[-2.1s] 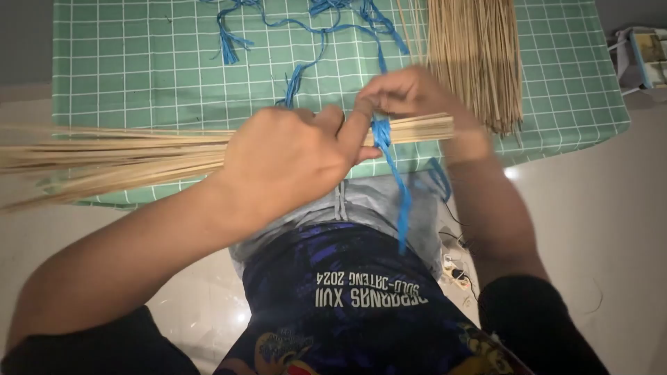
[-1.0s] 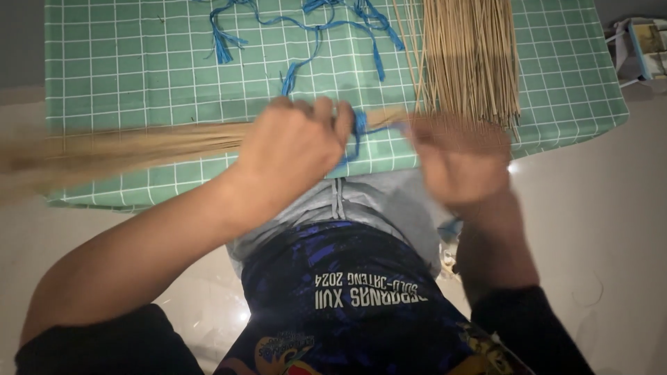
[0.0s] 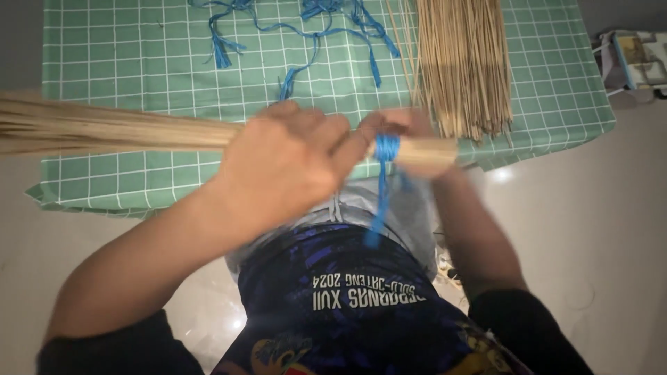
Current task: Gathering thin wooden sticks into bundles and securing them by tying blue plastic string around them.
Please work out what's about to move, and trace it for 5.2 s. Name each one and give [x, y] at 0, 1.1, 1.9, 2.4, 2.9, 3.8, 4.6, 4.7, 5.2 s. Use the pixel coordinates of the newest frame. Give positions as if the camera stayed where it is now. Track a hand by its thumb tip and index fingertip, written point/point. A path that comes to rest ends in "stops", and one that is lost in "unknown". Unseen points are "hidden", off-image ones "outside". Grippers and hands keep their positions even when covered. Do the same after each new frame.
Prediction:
bundle of thin wooden sticks: [208, 135] [192, 166] [254, 146] [266, 159] [219, 172] [297, 181] [311, 179] stops
blue plastic string: [387, 149] [345, 101] [381, 141] [356, 106] [349, 120] [345, 104] [342, 107] [342, 107] [341, 97]
left hand: [345, 137]/[368, 102] [311, 110]/[323, 84] [361, 155]/[367, 133] [346, 124]/[342, 107] [326, 130]/[325, 122] [345, 115]/[335, 75] [330, 98]/[333, 100] [330, 98]/[333, 101] [334, 106]/[339, 86]
right hand: [370, 152]/[363, 138] [367, 170]/[357, 169] [394, 133]/[387, 143] [366, 153]/[353, 151] [371, 148]/[376, 147] [367, 106]/[363, 105] [354, 89]/[350, 71] [351, 88]/[349, 70] [344, 94]/[341, 78]

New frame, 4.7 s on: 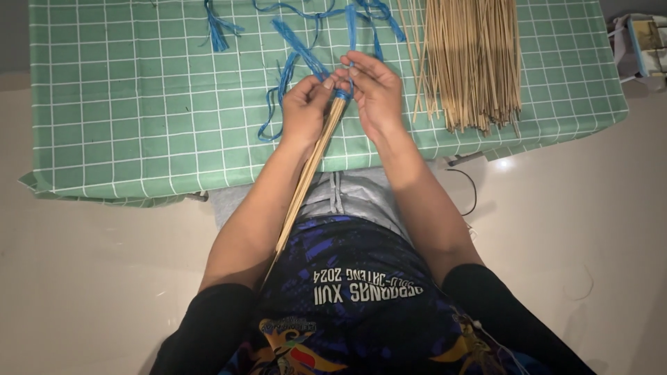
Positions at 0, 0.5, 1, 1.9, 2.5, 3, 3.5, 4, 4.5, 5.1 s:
blue plastic string: [343, 94] [342, 83] [341, 78] [343, 85] [336, 91] [338, 89] [340, 90] [342, 81] [346, 88] [346, 93]
left hand: [330, 84]/[333, 87] [335, 92]/[339, 71] [334, 88]/[333, 85] [338, 93]/[337, 82] [325, 90]/[328, 91] [332, 87]/[333, 98] [333, 82]/[330, 98] [301, 63]/[307, 72] [305, 65]/[320, 59] [329, 87]/[327, 81]
right hand: [352, 73]/[350, 55] [345, 79]/[342, 63] [341, 89]/[351, 39] [344, 70]/[344, 69] [361, 104]/[355, 74] [339, 95]/[338, 91] [342, 98]/[351, 110] [376, 101]/[373, 115] [374, 82]/[366, 90] [362, 89]/[360, 66]

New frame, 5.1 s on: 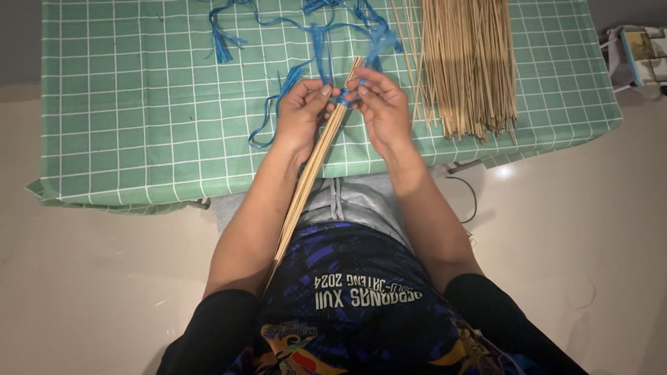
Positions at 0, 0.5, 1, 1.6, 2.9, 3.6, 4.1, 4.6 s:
bundle of thin wooden sticks: [312, 172] [309, 167] [334, 157] [234, 106] [79, 42] [63, 68] stops
blue plastic string: [344, 98] [341, 93] [383, 81] hidden hidden hidden hidden outside
left hand: [328, 93]/[326, 86] [316, 83]/[319, 77] [338, 173]/[342, 151] [250, 46]/[257, 25] [97, 64]/[84, 56] [283, 114]/[272, 91] [314, 119]/[301, 96] [314, 133]/[307, 117]
right hand: [359, 93]/[357, 71] [363, 97]/[365, 73] [409, 80]/[421, 58] [279, 192]/[250, 154] [291, 160]/[293, 112] [381, 82]/[385, 70] [442, 76]/[454, 71] [457, 69]/[465, 65]

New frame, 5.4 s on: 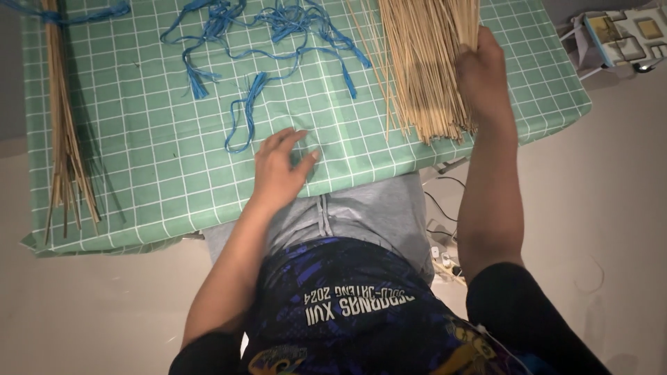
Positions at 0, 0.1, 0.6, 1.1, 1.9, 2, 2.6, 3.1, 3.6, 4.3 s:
bundle of thin wooden sticks: [468, 26] [453, 27] [298, 26] [301, 55] [267, 57] [289, 55] [313, 52] [308, 54] [293, 61] [307, 69]
left hand: [316, 156]/[304, 134] [321, 145]/[311, 119] [319, 16]/[331, 41] [331, 88]/[331, 86] [294, 73]/[307, 97] [308, 86]/[318, 98] [319, 89]/[328, 100] [330, 92]/[321, 95] [311, 70]/[330, 84] [317, 94]/[317, 117]
right hand: [465, 55]/[455, 34] [450, 55]/[441, 33] [309, 109]/[310, 58] [285, 120]/[280, 78] [386, 83]/[388, 65] [427, 69]/[440, 59] [455, 73]/[458, 71] [469, 23]/[451, 36] [365, 45]/[348, 49] [311, 65]/[297, 45]

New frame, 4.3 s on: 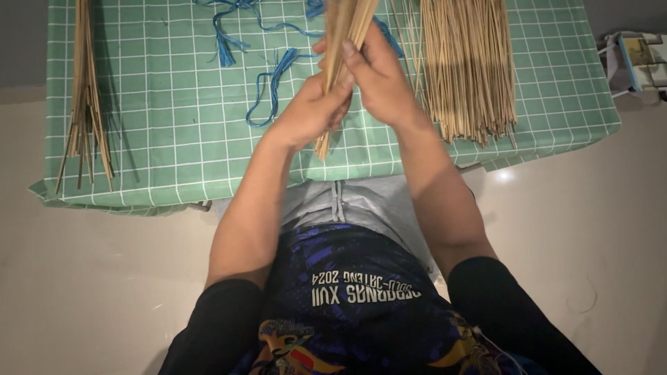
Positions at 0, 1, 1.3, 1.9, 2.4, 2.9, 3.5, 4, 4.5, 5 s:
bundle of thin wooden sticks: [340, 50] [337, 45] [324, 51] [313, 46] [313, 46] [322, 38] [320, 36] [362, 38] [337, 45] [330, 43]
left hand: [346, 78]/[342, 102] [338, 99]/[339, 94] [332, 95]/[342, 85] [329, 86]/[342, 90] [330, 83]/[342, 88] [333, 71]/[343, 88] [344, 52]/[358, 54] [360, 91]/[358, 95] [341, 85]/[346, 79] [337, 87]/[345, 86]
right hand: [345, 46]/[333, 23] [299, 83]/[303, 80] [417, 41]/[421, 32] [482, 75]/[485, 78] [498, 91]/[504, 72] [520, 65]/[524, 48] [350, 85]/[345, 58] [322, 38]/[333, 54] [356, 61]/[370, 8] [481, 74]/[485, 77]

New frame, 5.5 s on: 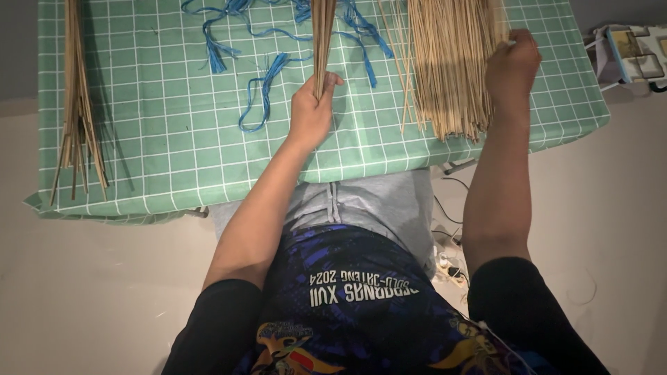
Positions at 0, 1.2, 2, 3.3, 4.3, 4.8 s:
bundle of thin wooden sticks: [322, 44] [370, 36] [327, 51] [335, 48] [357, 46] [332, 54]
left hand: [332, 82]/[339, 86] [358, 90]/[355, 100] [333, 89]/[338, 74] [348, 84]/[363, 91] [354, 98]/[350, 93] [337, 90]/[341, 70]
right hand: [507, 49]/[507, 37] [330, 33]/[346, 59] [360, 53]/[373, 17] [436, 63]/[442, 53] [318, 34]/[314, 23] [408, 49]/[416, 39]

